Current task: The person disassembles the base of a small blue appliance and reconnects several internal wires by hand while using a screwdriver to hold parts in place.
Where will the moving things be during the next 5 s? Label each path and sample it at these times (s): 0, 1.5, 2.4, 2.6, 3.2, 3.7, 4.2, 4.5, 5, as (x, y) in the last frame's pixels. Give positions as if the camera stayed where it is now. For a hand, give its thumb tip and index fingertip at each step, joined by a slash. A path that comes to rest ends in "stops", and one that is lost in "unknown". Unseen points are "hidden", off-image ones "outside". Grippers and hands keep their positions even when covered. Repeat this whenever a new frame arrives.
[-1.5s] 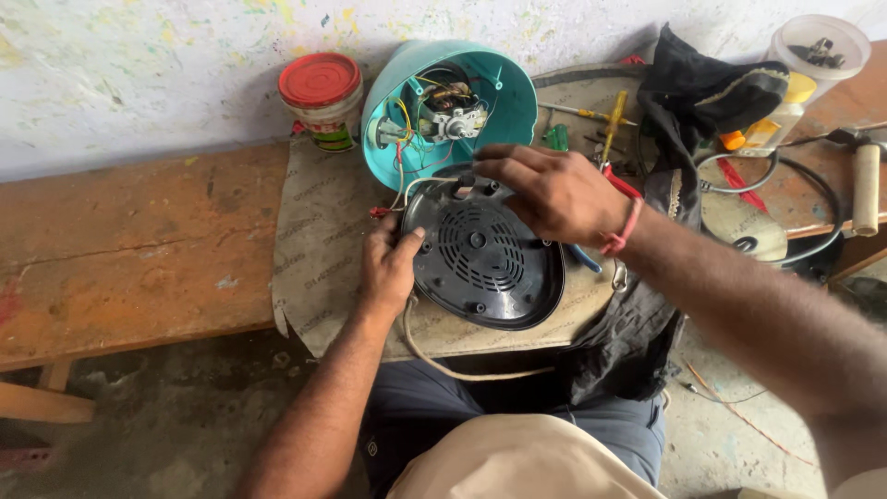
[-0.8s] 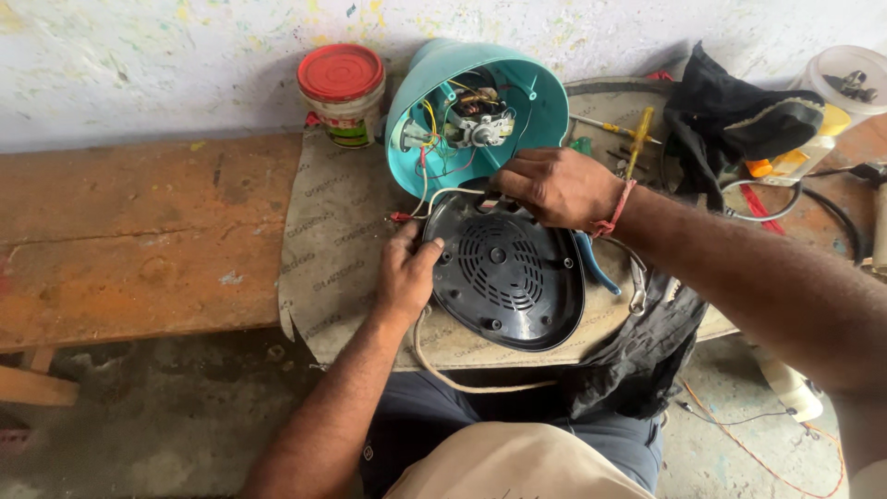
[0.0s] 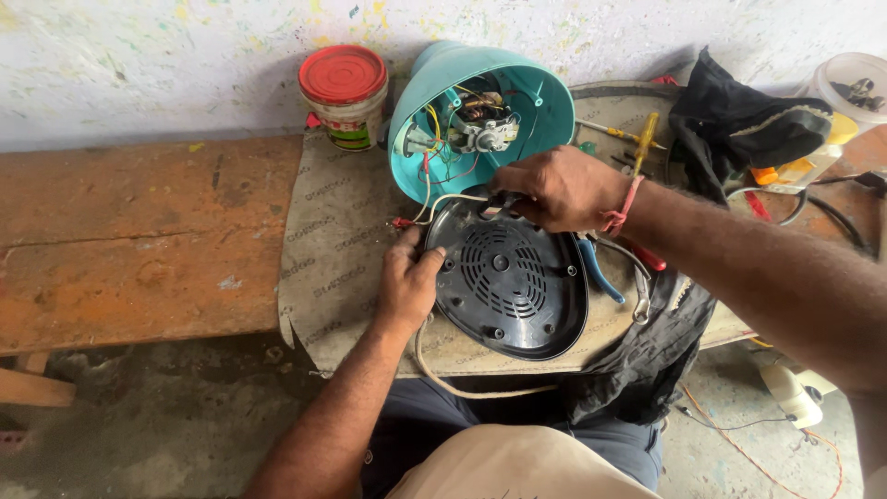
black vented base cover: (506, 274) (504, 275) (506, 276) (505, 275) (508, 275) (542, 286) stops
left hand: (440, 250)/(445, 233) (438, 250)/(444, 234) (441, 254)/(447, 238) (440, 253)/(446, 236) (440, 252)/(449, 239) (460, 256)/(439, 257) (530, 215)/(522, 200) (524, 216)/(522, 200) (506, 202)/(500, 196)
right hand: (514, 207)/(493, 194) (511, 205)/(507, 194) (521, 209)/(512, 199) (520, 210)/(511, 196) (509, 199)/(518, 192) (542, 191)/(544, 173) (526, 188)/(523, 175) (524, 195)/(524, 177) (532, 210)/(535, 181)

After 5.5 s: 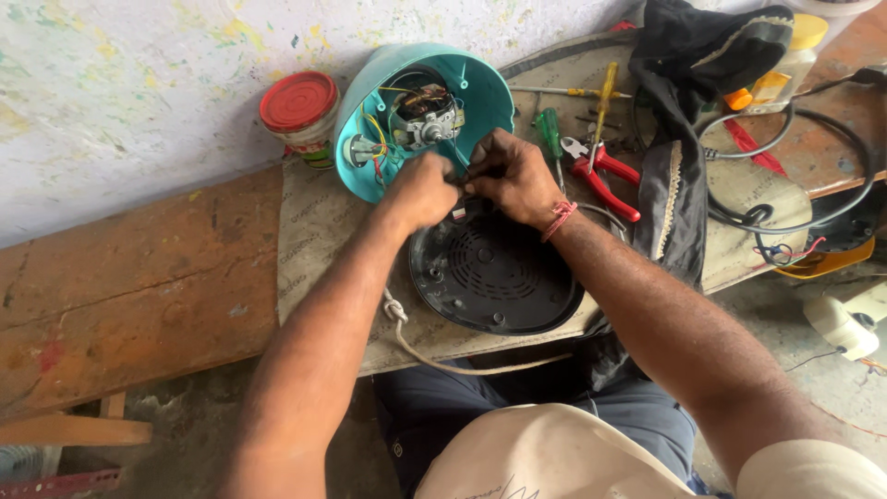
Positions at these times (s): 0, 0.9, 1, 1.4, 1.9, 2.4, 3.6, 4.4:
left hand: (453, 188)/(455, 169) (455, 193)/(454, 189) (457, 191)/(452, 190) (458, 196)/(450, 192) (451, 203)/(453, 193) (451, 193)/(451, 189) (451, 189)/(452, 181) (466, 207)/(458, 135)

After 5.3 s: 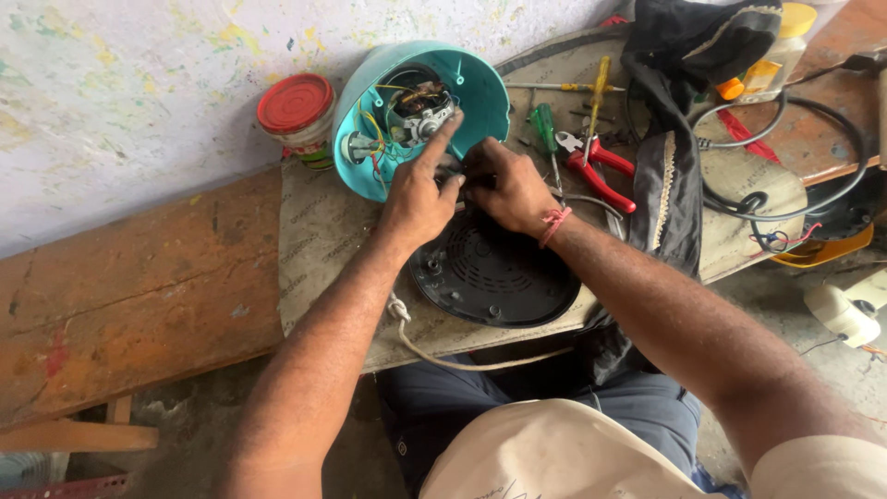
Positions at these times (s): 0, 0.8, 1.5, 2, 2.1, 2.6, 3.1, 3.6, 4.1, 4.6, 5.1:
left hand: (459, 179)/(456, 111) (437, 173)/(441, 161) (431, 255)/(426, 236) (429, 290)/(422, 270) (430, 293)/(422, 271) (430, 293)/(425, 272) (426, 294)/(421, 276) (427, 294)/(422, 277) (429, 291)/(424, 275) (368, 280)/(358, 264) (347, 234)/(338, 232)
right hand: (472, 190)/(472, 160) (470, 191)/(481, 156) (460, 203)/(444, 186) (466, 202)/(449, 192) (467, 204)/(449, 195) (462, 191)/(462, 194) (470, 202)/(461, 191) (468, 207)/(450, 195) (459, 192)/(462, 195) (502, 302)/(507, 278) (443, 206)/(433, 156)

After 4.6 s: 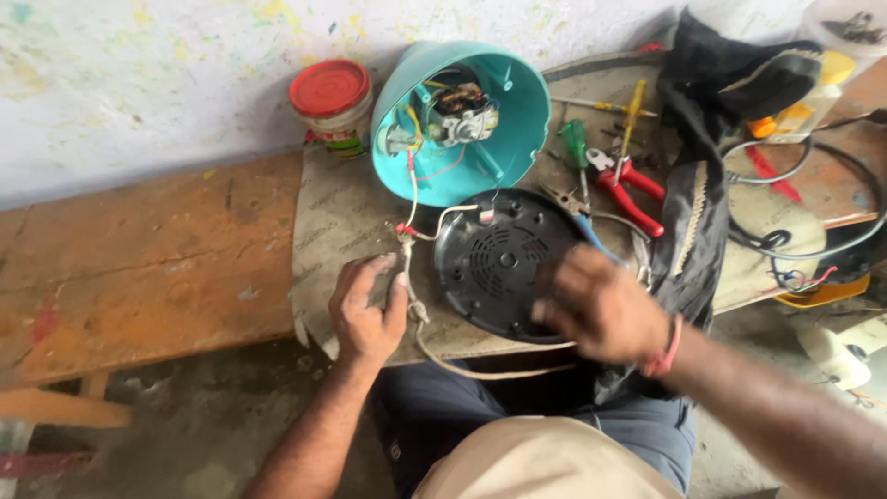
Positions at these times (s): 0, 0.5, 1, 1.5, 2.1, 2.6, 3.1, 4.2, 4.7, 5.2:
knotted off-white power cord: (419, 315) (419, 315) (419, 315) (419, 315) (419, 315) (419, 315) (419, 309) (398, 308) (461, 293) (485, 275)
left hand: (397, 276)/(390, 257) (379, 226)/(369, 223) (377, 229)/(369, 222) (482, 135)/(473, 93) (480, 142)/(466, 84) (420, 212)/(416, 180) (411, 255)/(392, 223) (402, 229)/(389, 234) (449, 208)/(440, 210) (452, 202)/(451, 193)
right hand: (537, 313)/(545, 289) (490, 209)/(485, 157) (494, 140)/(505, 100) (519, 138)/(519, 136) (509, 147)/(514, 150) (509, 142)/(514, 144) (543, 361)/(519, 305) (549, 345)/(531, 318) (536, 368)/(530, 321) (479, 412)/(474, 359)

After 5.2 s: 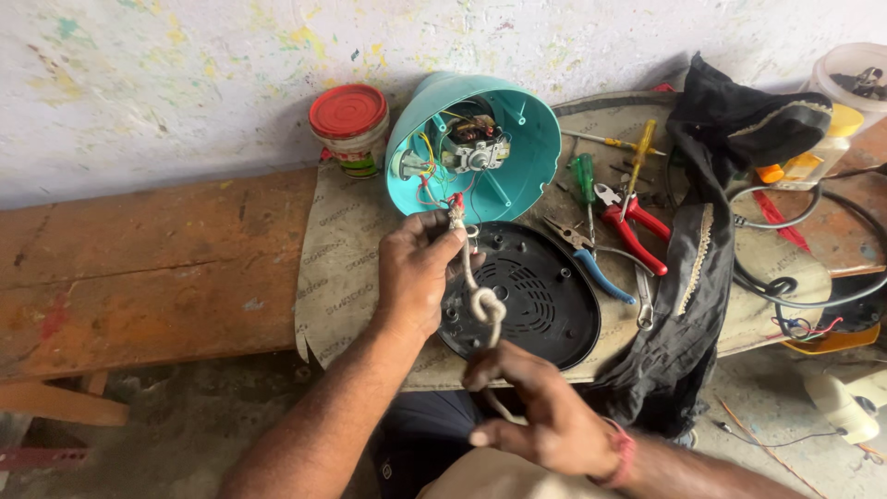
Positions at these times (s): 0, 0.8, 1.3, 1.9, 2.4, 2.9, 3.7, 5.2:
knotted off-white power cord: (486, 305) (568, 241) (592, 213) (589, 211) (562, 185) (569, 161) (595, 200) (549, 204)
left hand: (459, 231)/(458, 222) (568, 256)/(574, 190) (592, 183)/(575, 179) (581, 217)/(556, 223) (571, 95)/(540, 130) (471, 219)/(464, 197) (471, 185)/(473, 176) (468, 194)/(481, 166)
right hand: (470, 443)/(470, 389) (632, 220)/(650, 215) (616, 254)/(614, 246) (597, 192)/(585, 191) (566, 181)/(568, 160) (567, 160)/(549, 166) (600, 172)/(615, 196) (557, 202)/(558, 212)

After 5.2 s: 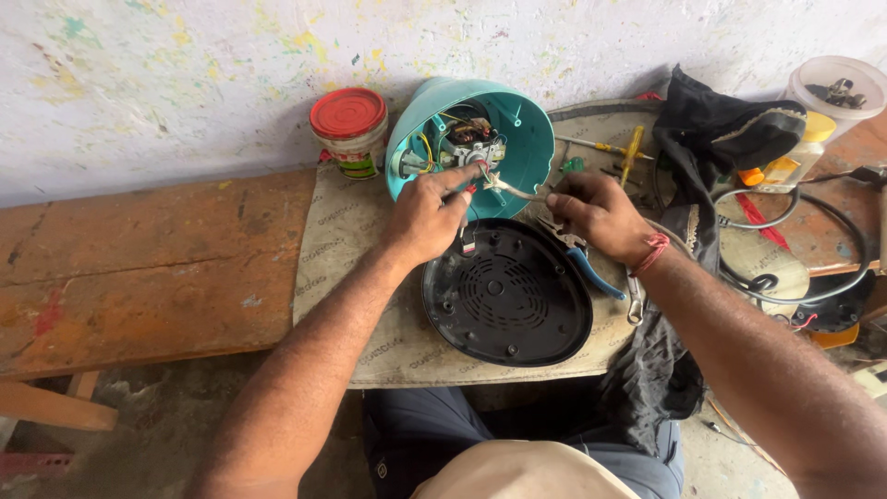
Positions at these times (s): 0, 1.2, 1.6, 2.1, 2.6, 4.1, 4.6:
knotted off-white power cord: (546, 201) (536, 239) (537, 242) (539, 243) (537, 257) (610, 252) (610, 252)
left hand: (468, 192)/(481, 165) (461, 187)/(456, 163) (486, 183)/(485, 177) (484, 194)/(476, 190) (496, 167)/(476, 160) (442, 142)/(450, 83) (442, 146)/(448, 85)
right hand: (553, 201)/(553, 211) (509, 177)/(512, 175) (501, 175)/(503, 177) (507, 176)/(515, 168) (549, 248)/(557, 228) (483, 151)/(494, 144) (480, 155)/(490, 141)

